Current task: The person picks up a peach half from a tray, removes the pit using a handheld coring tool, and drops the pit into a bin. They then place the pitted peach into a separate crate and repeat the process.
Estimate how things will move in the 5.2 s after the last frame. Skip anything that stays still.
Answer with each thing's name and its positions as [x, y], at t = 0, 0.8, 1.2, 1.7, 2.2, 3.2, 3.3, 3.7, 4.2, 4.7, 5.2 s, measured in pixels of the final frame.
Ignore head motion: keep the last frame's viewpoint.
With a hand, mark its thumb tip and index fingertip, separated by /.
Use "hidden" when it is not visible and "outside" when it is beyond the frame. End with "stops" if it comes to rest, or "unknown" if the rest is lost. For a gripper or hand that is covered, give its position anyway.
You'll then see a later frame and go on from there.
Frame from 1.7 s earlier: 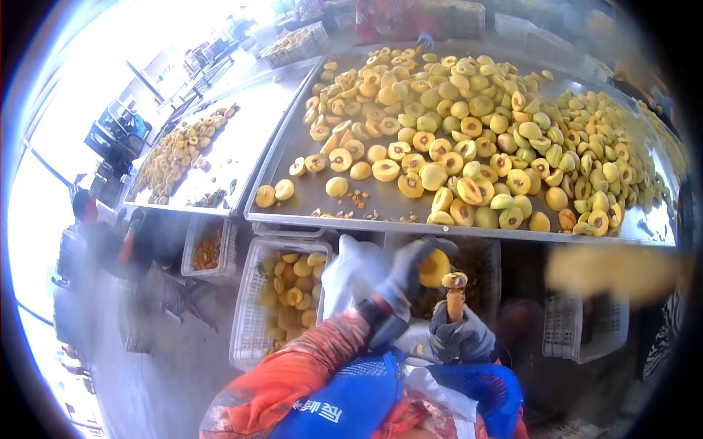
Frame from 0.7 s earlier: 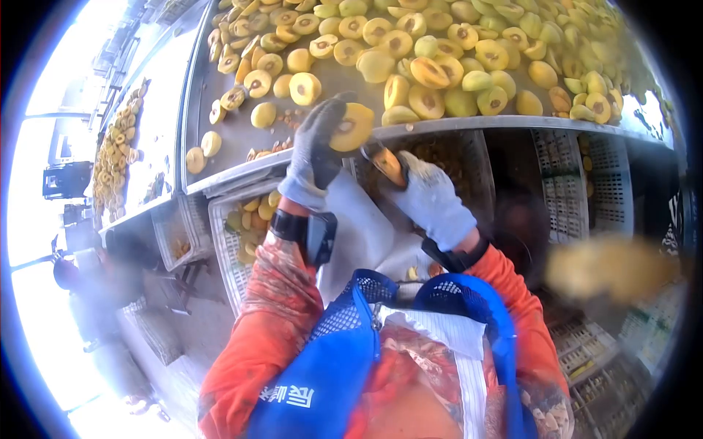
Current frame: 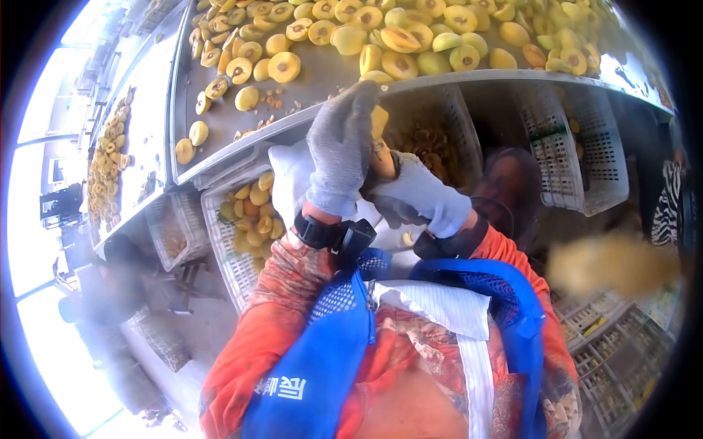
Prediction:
wooden-handled coring tool: [381, 157] [419, 161] [412, 151] [357, 123] [372, 198] [332, 195] [319, 193] [303, 190] [373, 194] [402, 218] [414, 190]
yellow peach half: [285, 67] [285, 67] [303, 53] [316, 109] [330, 218] [282, 197] [270, 181] [267, 165] [351, 162] [400, 184] [295, 170]
left hand: [364, 105]/[371, 91] [230, 149]/[227, 138] [308, 60]/[291, 50] [325, 112]/[307, 82] [341, 198]/[326, 149] [289, 185]/[287, 156] [278, 170]/[275, 147] [288, 154]/[267, 137] [370, 162]/[366, 136] [415, 180]/[421, 157] [298, 168]/[306, 149]
right hand: [367, 191]/[368, 190] [416, 177]/[422, 171] [407, 169]/[419, 155] [352, 145]/[366, 119] [347, 217]/[351, 199] [321, 219]/[321, 204] [308, 215]/[310, 206] [292, 222]/[296, 215] [364, 221]/[370, 217] [389, 242]/[391, 239] [408, 228]/[401, 228]

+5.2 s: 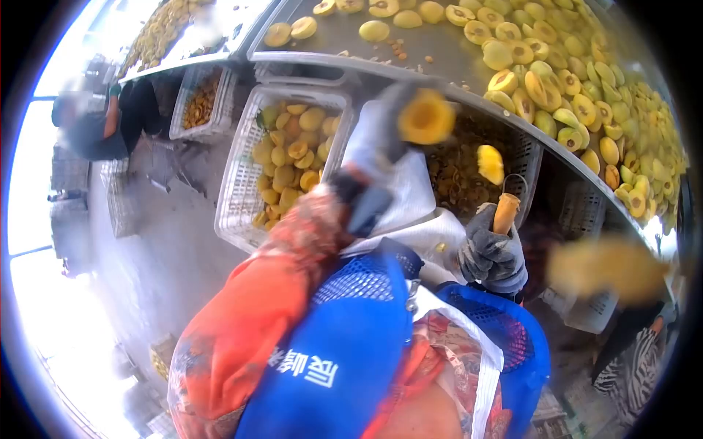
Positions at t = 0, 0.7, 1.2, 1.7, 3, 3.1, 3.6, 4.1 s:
wooden-handled coring tool: [506, 210] [480, 174] [474, 124] [494, 144] [480, 197] [487, 188] [489, 191] [495, 141]
yellow peach half: [373, 31] [376, 36] [458, 98] [459, 119] [484, 177] [485, 160] hidden hidden
yellow peach half: [498, 55] [498, 55] [498, 55] [498, 55] [498, 55] [498, 55] [498, 55] [483, 71]
left hand: [424, 119]/[435, 109] [389, 29]/[387, 15] [463, 109]/[465, 66] [463, 138]/[473, 94] [509, 155]/[511, 163] [502, 130]/[508, 140] [467, 64]/[495, 42] [490, 58]/[496, 46]
right hand: [482, 237]/[473, 233] [467, 185]/[477, 177] [461, 137]/[474, 128] [477, 153]/[492, 145] [464, 227]/[464, 222] [471, 221]/[472, 219] [485, 203]/[492, 200] [487, 151]/[496, 149]

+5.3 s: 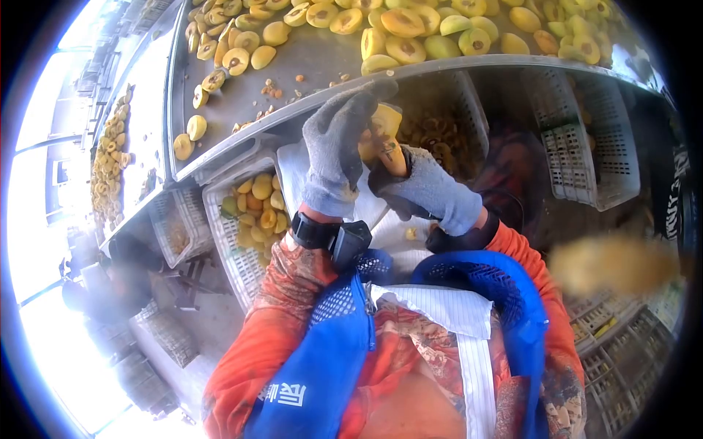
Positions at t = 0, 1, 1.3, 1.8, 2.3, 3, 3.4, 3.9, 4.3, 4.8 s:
wooden-handled coring tool: [389, 153] [425, 162] [432, 154] [378, 123] [359, 148] [402, 133] [399, 136] [388, 147] [396, 167] [406, 176]
yellow peach half: [379, 124] [250, 186] hidden hidden hidden hidden hidden hidden hidden hidden
yellow peach half: [379, 64] [379, 64] [382, 62] [322, 85] [335, 131] [370, 111] [354, 111] [378, 127] [391, 130] [407, 141]
left hand: [375, 103]/[383, 86] [241, 147]/[225, 130] [381, 68]/[373, 49] [319, 76]/[319, 51] [323, 107]/[334, 95] [351, 88]/[359, 69] [326, 95]/[351, 89] [359, 100]/[373, 87] [374, 105]/[386, 97] [403, 111]/[410, 112]
right hand: [377, 180]/[376, 176] [423, 185]/[423, 181] [431, 171]/[438, 160] [374, 142]/[385, 129] [352, 170]/[360, 159] [377, 160]/[377, 141] [382, 155]/[395, 136] [374, 167]/[383, 152] [381, 199]/[380, 194] [402, 216]/[394, 214]

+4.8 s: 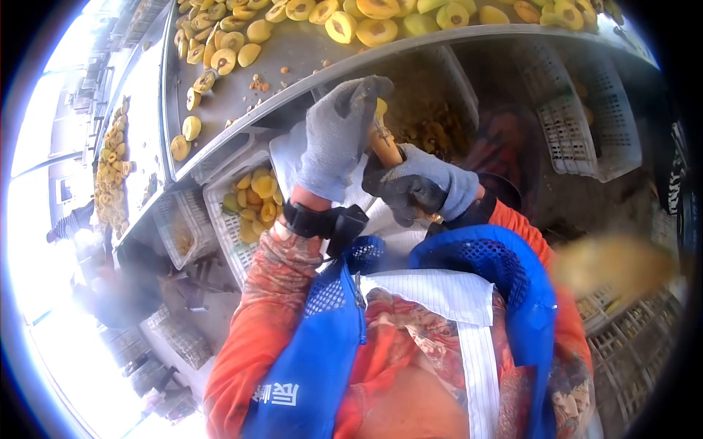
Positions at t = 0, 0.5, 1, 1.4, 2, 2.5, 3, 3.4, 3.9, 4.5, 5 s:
wooden-handled coring tool: [383, 146] [386, 151] [415, 132] [413, 124] [343, 111] [358, 127] [364, 153] [415, 132] [406, 118] [347, 132] [363, 144]
yellow peach half: [341, 27] [341, 27] [341, 27] [327, 36] [305, 95] [344, 96] [373, 114] hidden hidden hidden hidden
yellow peach half: [323, 11] [323, 11] [323, 11] [323, 11] [323, 11] [323, 11] [323, 11] [323, 11] [304, 32] [322, 107] [333, 103]
left hand: [371, 82]/[382, 84] [372, 86]/[387, 77] [259, 82]/[241, 63] [328, 42]/[321, 29] [289, 85]/[283, 56] [324, 73]/[330, 58] [358, 85]/[372, 73] [220, 125]/[215, 118] [303, 28]/[300, 24] [309, 82]/[325, 67] [314, 87]/[323, 72]
right hand: [382, 186]/[375, 185] [387, 188]/[385, 193] [417, 148]/[424, 140] [411, 138]/[417, 129] [336, 132]/[350, 112] [346, 154]/[349, 147] [372, 192]/[365, 195] [410, 149]/[416, 141] [402, 131]/[404, 131] [341, 158]/[346, 152] [367, 179]/[357, 178]

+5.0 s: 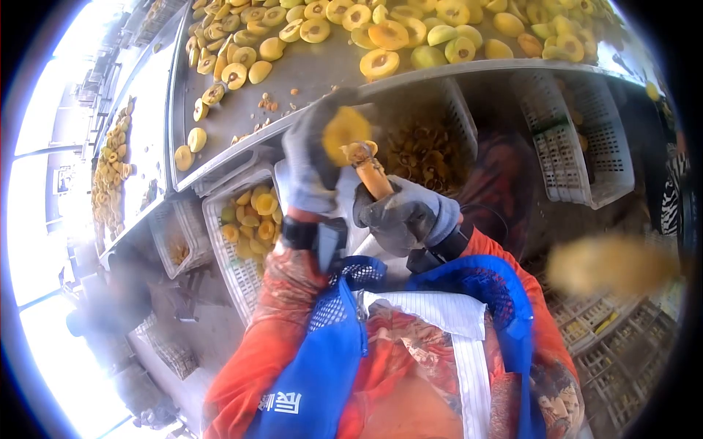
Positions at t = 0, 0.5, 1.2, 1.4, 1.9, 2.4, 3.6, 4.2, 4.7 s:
wooden-handled coring tool: [372, 176] [414, 154] [372, 138] [370, 154] [378, 163] [386, 181] [390, 181] [420, 158] [393, 152]
yellow peach half: [379, 64] [379, 64] [342, 127] [342, 143] [363, 143] [382, 158] [396, 149] hidden hidden
orange-yellow peach half: [388, 35] [388, 35] [388, 35] [388, 35] [388, 35] [388, 35] [388, 35] [398, 48] [303, 87]
left hand: [328, 116]/[337, 100] [363, 68]/[338, 57] [342, 116]/[338, 86] [344, 127]/[345, 99] [350, 114]/[359, 96] [388, 127]/[399, 116] [364, 112]/[385, 107] [396, 60]/[370, 32] [279, 70]/[308, 57]
right hand: [375, 209]/[365, 207] [415, 167]/[421, 162] [364, 158]/[378, 141] [359, 174]/[368, 159] [365, 193]/[365, 193] [390, 220]/[395, 220] [387, 219]/[385, 221] [419, 174]/[426, 163] [387, 170]/[397, 156]

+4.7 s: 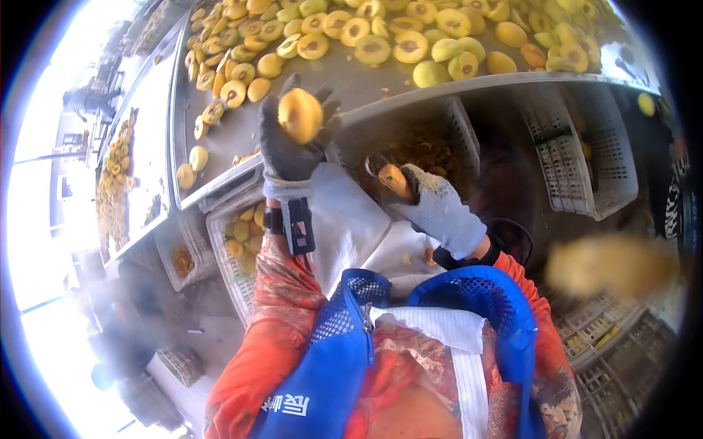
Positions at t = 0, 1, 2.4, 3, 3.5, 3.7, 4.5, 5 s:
wooden-handled coring tool: [393, 180] [378, 208] [381, 167] [372, 228] [357, 246] [357, 241] [365, 98] [369, 36]
orange-yellow peach half: [300, 115] [381, 175] hidden hidden hidden hidden hidden hidden
greenish-yellow peach half: [372, 49] [372, 49] [353, 147] [389, 176] [366, 209] hidden hidden hidden
left hand: [274, 97]/[304, 81] [351, 134]/[378, 135] [341, 151]/[325, 119] [371, 170]/[376, 154] [357, 224]/[362, 219] [346, 235]/[352, 228] [239, 268]/[229, 258] [230, 41]/[224, 31]
right hand: [387, 199]/[397, 183] [378, 245]/[380, 247] [369, 192]/[384, 163] [355, 265]/[357, 255] [332, 264]/[330, 251] [333, 253]/[330, 238] [453, 64]/[452, 42] [377, 33]/[379, 31]

